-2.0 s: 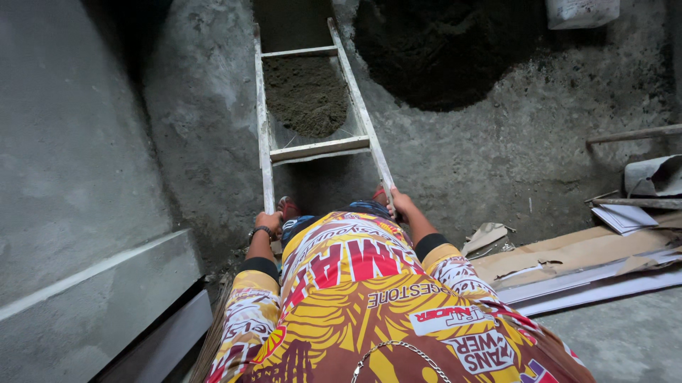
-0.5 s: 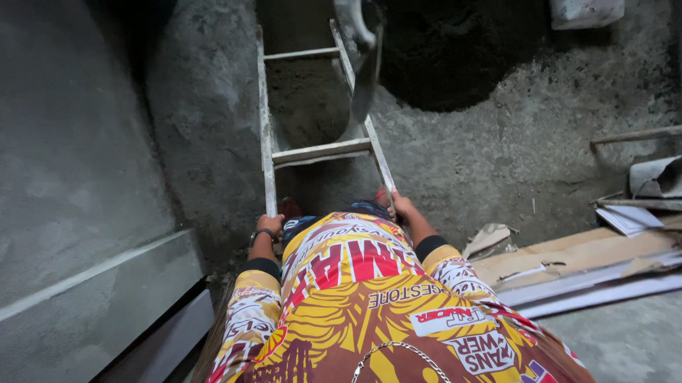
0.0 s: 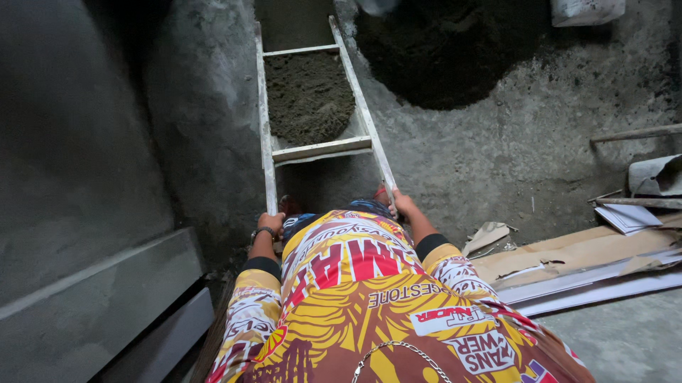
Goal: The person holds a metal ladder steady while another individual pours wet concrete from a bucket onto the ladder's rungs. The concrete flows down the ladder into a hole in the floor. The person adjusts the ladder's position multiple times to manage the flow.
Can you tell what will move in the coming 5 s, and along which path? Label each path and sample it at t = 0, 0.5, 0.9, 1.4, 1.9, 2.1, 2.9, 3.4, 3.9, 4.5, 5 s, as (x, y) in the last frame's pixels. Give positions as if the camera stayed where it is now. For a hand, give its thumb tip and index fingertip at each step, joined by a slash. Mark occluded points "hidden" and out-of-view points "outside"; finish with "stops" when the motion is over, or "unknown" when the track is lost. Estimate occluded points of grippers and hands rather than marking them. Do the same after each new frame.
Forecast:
wooden ladder-like sand sieve with mesh: (311, 99) (310, 100) (311, 98) (311, 100) (311, 100) (311, 101) (312, 102) (311, 100) (311, 93) (309, 15) (315, 47)
left hand: (289, 216)/(279, 221) (287, 216)/(280, 222) (289, 215)/(281, 222) (286, 214)/(279, 220) (285, 216)/(278, 221) (286, 217)/(279, 221) (286, 216)/(279, 221) (287, 215)/(280, 220) (292, 212)/(282, 216) (258, 111)/(260, 125) (268, 206)/(285, 222)
right hand: (393, 188)/(387, 203) (393, 188)/(387, 203) (393, 187)/(386, 202) (393, 188)/(386, 203) (393, 190)/(387, 203) (393, 189)/(388, 202) (393, 190)/(390, 203) (393, 189)/(388, 202) (397, 185)/(389, 200) (407, 83)/(401, 103) (414, 186)/(404, 202)

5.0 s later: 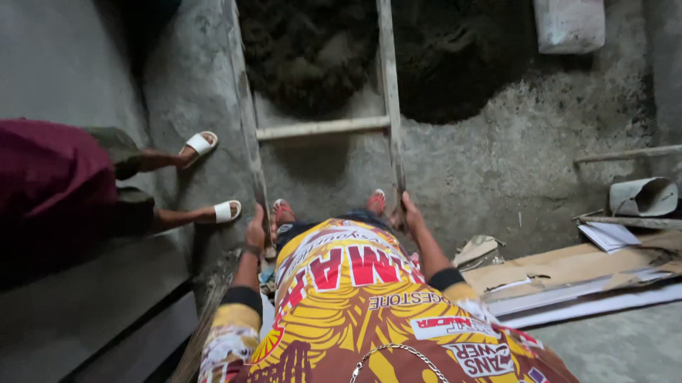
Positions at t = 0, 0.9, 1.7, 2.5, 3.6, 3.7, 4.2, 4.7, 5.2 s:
wooden ladder-like sand sieve with mesh: (313, 53) (315, 70) (312, 40) (311, 22) (316, 60) (310, 20) (313, 49) (314, 26) (316, 67)
left hand: (258, 204)/(274, 222) (278, 216)/(265, 200) (269, 203)/(276, 218) (275, 187)/(269, 189) (276, 207)/(274, 212) (262, 174)/(265, 183) (275, 201)/(270, 203) (255, 126)/(254, 137) (271, 217)/(274, 229)
right hand: (403, 192)/(392, 208) (399, 189)/(390, 211) (400, 189)/(391, 207) (385, 177)/(389, 185) (385, 204)/(386, 209) (387, 172)/(388, 176) (386, 189)/(388, 197) (392, 118)/(394, 131) (385, 214)/(388, 223)

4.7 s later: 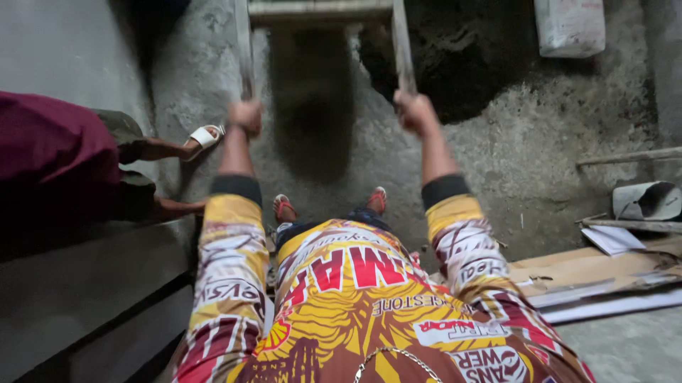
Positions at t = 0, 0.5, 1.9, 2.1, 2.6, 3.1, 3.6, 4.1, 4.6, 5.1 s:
wooden ladder-like sand sieve with mesh: (320, 3) (321, 49) outside outside outside outside outside outside outside (309, 26)
left hand: (259, 105)/(258, 116) (272, 198)/(275, 211) (269, 117)/(275, 138) (280, 126)/(287, 146) (205, 136)/(201, 124) (398, 115)/(385, 125) (507, 128)/(519, 114) (328, 115)/(316, 117) (296, 145)/(292, 149) (286, 181)/(284, 185)
right hand: (396, 99)/(398, 113) (387, 200)/(390, 210) (410, 120)/(395, 142) (416, 128)/(412, 142) (330, 146)/(338, 152) (495, 159)/(492, 153) (579, 147)/(578, 147) (449, 138)/(449, 138) (421, 120)/(422, 127) (400, 154)/(405, 161)

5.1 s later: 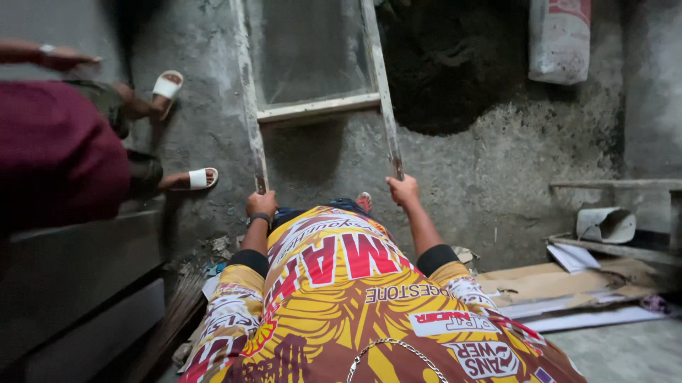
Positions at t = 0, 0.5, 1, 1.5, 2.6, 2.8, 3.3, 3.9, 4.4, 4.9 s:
wooden ladder-like sand sieve with mesh: (309, 43) (305, 61) (312, 106) (310, 92) (311, 89) (310, 91) (308, 89) (308, 90) (307, 92) (308, 98)
left hand: (272, 195)/(270, 197) (271, 211)/(267, 211) (268, 223)/(262, 226) (269, 196)/(261, 199) (259, 186)/(262, 206) (256, 187)/(260, 206) (260, 187)/(260, 204) (261, 186)/(258, 202) (259, 188)/(256, 202) (256, 196)/(253, 209)
right hand: (388, 177)/(392, 185) (384, 199)/(385, 204) (373, 220)/(380, 225) (367, 196)/(370, 201) (373, 187)/(370, 194) (373, 188)/(370, 195) (373, 189)/(369, 195) (374, 190)/(370, 196) (375, 190)/(371, 196) (371, 202)/(367, 208)

